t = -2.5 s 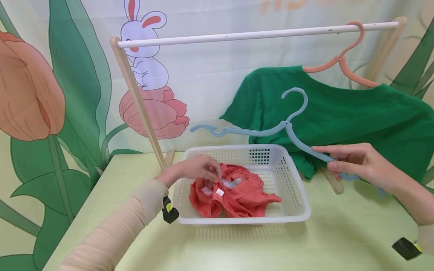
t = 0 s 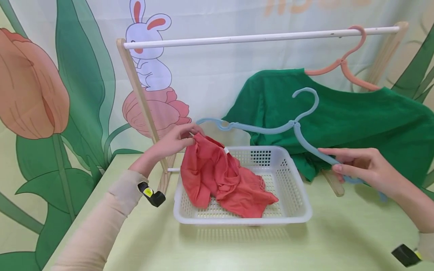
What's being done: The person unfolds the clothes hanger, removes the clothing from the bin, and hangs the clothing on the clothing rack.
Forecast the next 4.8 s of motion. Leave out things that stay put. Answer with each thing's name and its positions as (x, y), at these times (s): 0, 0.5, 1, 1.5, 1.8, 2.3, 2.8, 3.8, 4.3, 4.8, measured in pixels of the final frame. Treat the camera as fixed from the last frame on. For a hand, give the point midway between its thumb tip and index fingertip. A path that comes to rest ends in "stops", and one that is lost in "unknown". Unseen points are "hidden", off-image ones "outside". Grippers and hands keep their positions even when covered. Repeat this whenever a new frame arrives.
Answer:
light blue folding hanger: (295, 124) (286, 135) (274, 143) (267, 136) (260, 132) (250, 124) (290, 97) (284, 122) (289, 125) (285, 122)
coral red T-shirt: (224, 178) (222, 180) (222, 181) (223, 182) (221, 181) (219, 172) (220, 154) (212, 159) (204, 160) (209, 167)
left hand: (201, 138) (193, 146) (193, 147) (196, 150) (201, 145) (213, 125) (195, 120) (185, 119) (167, 113) (175, 131)
right hand: (319, 157) (315, 163) (306, 168) (301, 153) (294, 150) (286, 144) (314, 130) (310, 148) (315, 149) (309, 150)

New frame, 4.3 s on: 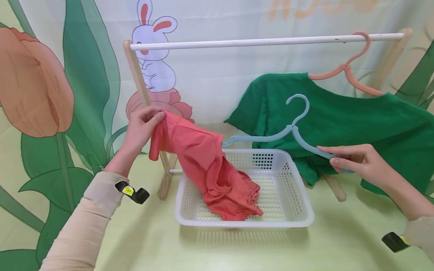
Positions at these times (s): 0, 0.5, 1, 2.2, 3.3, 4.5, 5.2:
light blue folding hanger: (292, 128) (288, 125) (279, 131) (227, 140) (227, 126) (196, 123) (194, 122)
coral red T-shirt: (207, 162) (212, 169) (212, 173) (210, 172) (211, 169) (200, 169) (200, 169)
left hand: (171, 114) (178, 132) (206, 138) (216, 138) (208, 138) (184, 136) (184, 135)
right hand: (318, 153) (313, 154) (305, 155) (255, 160) (256, 147) (220, 178) (220, 184)

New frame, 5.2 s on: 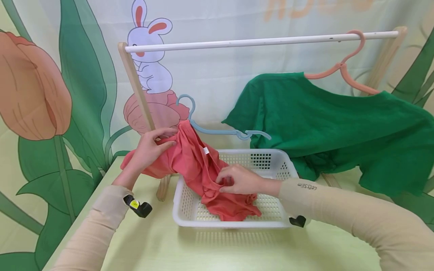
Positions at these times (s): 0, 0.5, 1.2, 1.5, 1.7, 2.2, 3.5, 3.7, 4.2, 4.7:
light blue folding hanger: (191, 123) (191, 123) (190, 122) (186, 122) (184, 123) (180, 124) (183, 130) (184, 129) (190, 124) (205, 126)
coral red T-shirt: (197, 169) (198, 169) (198, 170) (200, 170) (201, 170) (204, 170) (214, 169) (214, 169) (218, 170) (225, 174)
left hand: (181, 136) (181, 136) (179, 137) (176, 137) (174, 138) (171, 139) (172, 147) (173, 146) (180, 142) (191, 140)
right hand: (217, 185) (223, 184) (229, 183) (235, 180) (239, 177) (246, 171) (268, 158) (267, 155) (257, 145) (242, 139)

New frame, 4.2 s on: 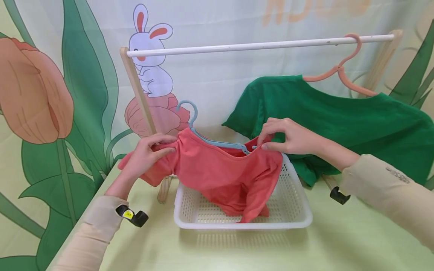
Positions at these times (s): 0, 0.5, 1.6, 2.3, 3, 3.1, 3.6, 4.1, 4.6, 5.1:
light blue folding hanger: (191, 126) (206, 128) (211, 123) (216, 119) (233, 109) (234, 108) (236, 105) (246, 99) (250, 92) (249, 78)
coral red T-shirt: (218, 172) (225, 175) (227, 170) (228, 169) (233, 165) (234, 164) (238, 161) (246, 158) (250, 155) (252, 145)
left hand: (180, 144) (191, 142) (197, 138) (188, 139) (172, 135) (171, 135) (170, 134) (159, 121) (143, 107) (150, 108)
right hand: (257, 146) (242, 141) (248, 136) (255, 131) (270, 125) (270, 124) (273, 121) (283, 117) (286, 109) (284, 96)

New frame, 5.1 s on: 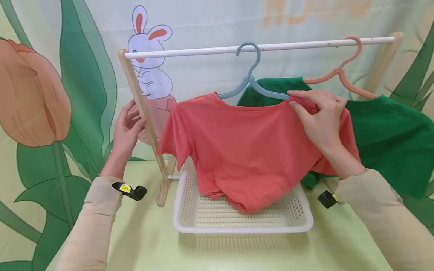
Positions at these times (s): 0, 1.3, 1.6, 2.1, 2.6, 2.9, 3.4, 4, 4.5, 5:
light blue folding hanger: (249, 80) (232, 75) (234, 75) (235, 75) (232, 77) stops
coral red T-shirt: (253, 148) (244, 144) (245, 144) (245, 145) (247, 145) (247, 145) (247, 145) (248, 143) stops
right hand: (285, 98) (264, 91) (266, 92) (266, 92) (232, 122) (210, 146) (202, 177) (209, 185) (213, 184) (215, 166)

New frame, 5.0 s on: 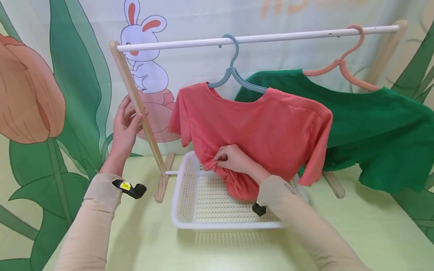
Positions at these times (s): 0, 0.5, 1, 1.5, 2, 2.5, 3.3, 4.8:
coral red T-shirt: (248, 137) (248, 133) (248, 130) (246, 131) (245, 131) (246, 132) (245, 132) (247, 127)
right hand: (214, 161) (218, 138) (221, 128) (212, 142) (214, 149) (223, 168) (224, 176) (232, 152)

